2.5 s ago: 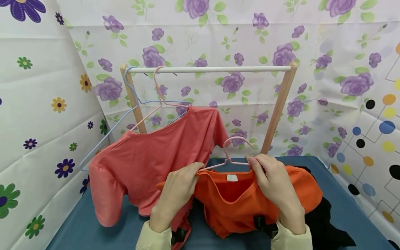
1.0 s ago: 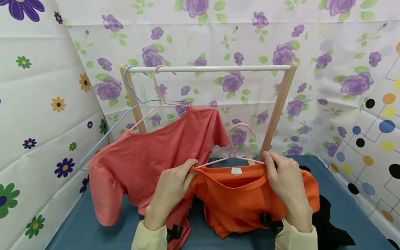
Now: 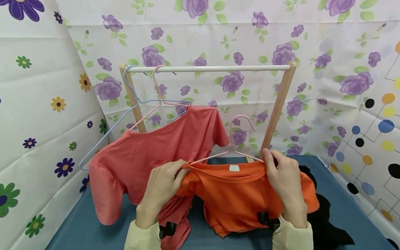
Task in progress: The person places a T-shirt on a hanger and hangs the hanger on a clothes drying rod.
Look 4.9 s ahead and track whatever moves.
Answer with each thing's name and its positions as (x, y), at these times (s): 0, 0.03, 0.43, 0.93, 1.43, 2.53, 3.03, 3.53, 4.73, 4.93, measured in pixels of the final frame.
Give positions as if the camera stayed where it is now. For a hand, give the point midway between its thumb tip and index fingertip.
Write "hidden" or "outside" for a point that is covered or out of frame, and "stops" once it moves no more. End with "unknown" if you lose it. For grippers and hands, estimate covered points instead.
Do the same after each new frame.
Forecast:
orange T-shirt: (238, 198) (238, 198) (232, 196) (225, 191) (211, 186) (200, 161) (206, 160) (208, 165) (204, 167) (203, 167)
pink wire hanger: (234, 150) (233, 150) (218, 145) (208, 139) (193, 131) (183, 90) (194, 89) (199, 96) (199, 100) (199, 100)
left hand: (187, 167) (187, 167) (176, 165) (168, 163) (153, 159) (146, 123) (157, 119) (162, 126) (164, 129) (163, 130)
right hand: (260, 156) (260, 156) (259, 153) (267, 144) (262, 142) (261, 145) stops

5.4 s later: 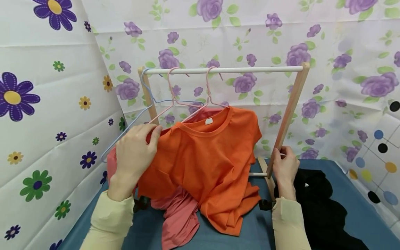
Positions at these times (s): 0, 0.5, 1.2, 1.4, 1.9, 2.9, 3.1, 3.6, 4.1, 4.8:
blue wire hanger: (154, 103) (154, 103) (154, 103) (153, 103) (147, 101) (118, 101) (113, 109) (94, 115) (73, 120) (95, 122)
left hand: (159, 128) (135, 120) (132, 131) (129, 130) (121, 124) (105, 140) (103, 147) (90, 155) (72, 160) (84, 160)

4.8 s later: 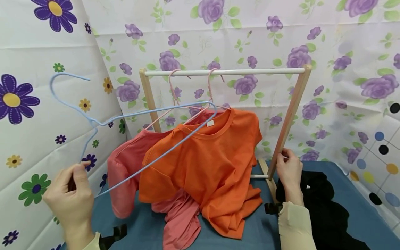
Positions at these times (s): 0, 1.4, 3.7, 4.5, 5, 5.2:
blue wire hanger: (96, 124) (173, 133) (201, 143) (211, 139) (198, 125) (187, 124)
black T-shirt: (325, 214) (325, 214) hidden (313, 199) (301, 192) (292, 188)
left hand: (84, 163) (141, 160) (164, 164) (175, 162) (169, 156) (160, 155)
right hand: (276, 149) (295, 162) unknown

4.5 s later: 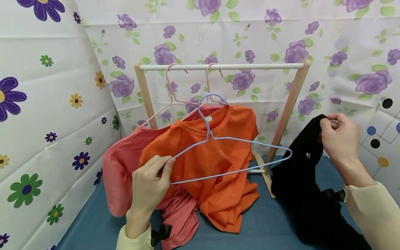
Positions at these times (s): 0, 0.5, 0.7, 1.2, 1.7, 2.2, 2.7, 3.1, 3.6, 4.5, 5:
blue wire hanger: (209, 135) (196, 122) (185, 121) (159, 118) (176, 121) (200, 127) (222, 137) (229, 141) (217, 134) (216, 138) (222, 138)
black T-shirt: (311, 194) (302, 188) (293, 185) (265, 188) (259, 194) (262, 200) (265, 202) stops
left hand: (173, 160) (167, 153) (157, 153) (136, 154) (149, 155) (167, 158) (181, 162) (186, 163) (180, 159) (179, 159) (185, 159)
right hand: (318, 118) (303, 107) (291, 103) (268, 99) (276, 115) (285, 130) (290, 140) (286, 141) (287, 140) (267, 158) (262, 156)

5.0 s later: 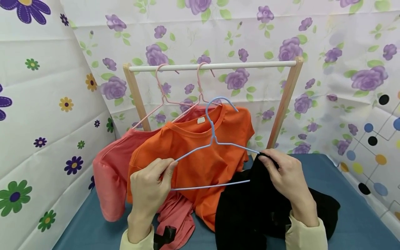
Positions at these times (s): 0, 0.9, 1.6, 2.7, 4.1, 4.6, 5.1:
blue wire hanger: (214, 140) (219, 141) (226, 144) (241, 157) (268, 152) (272, 152) (276, 152)
left hand: (175, 162) (181, 163) (188, 164) (199, 169) (223, 197) (229, 201) (232, 208)
right hand: (255, 157) (252, 156) (250, 157) (238, 162) (258, 160) (263, 160) (266, 160)

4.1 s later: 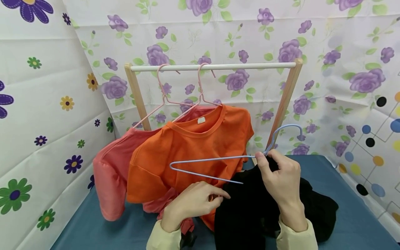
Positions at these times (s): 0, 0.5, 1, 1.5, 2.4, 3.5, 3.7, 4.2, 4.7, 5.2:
blue wire hanger: (267, 151) (272, 152) (275, 151) (280, 151) (281, 154) (273, 156) (270, 154) (263, 155) (250, 160) (244, 163)
black T-shirt: (259, 208) (260, 208) (262, 208) (262, 208) (246, 205) (243, 209) (243, 208) (241, 211) (240, 213) (240, 215)
left hand: (223, 197) (228, 201) (231, 208) (219, 198) (190, 178) (192, 170) (197, 169) (204, 172) (207, 174) (210, 176)
right hand: (258, 160) (262, 160) (266, 160) (272, 160) (275, 163) (262, 164) (263, 163) (257, 164) (247, 168) (240, 170)

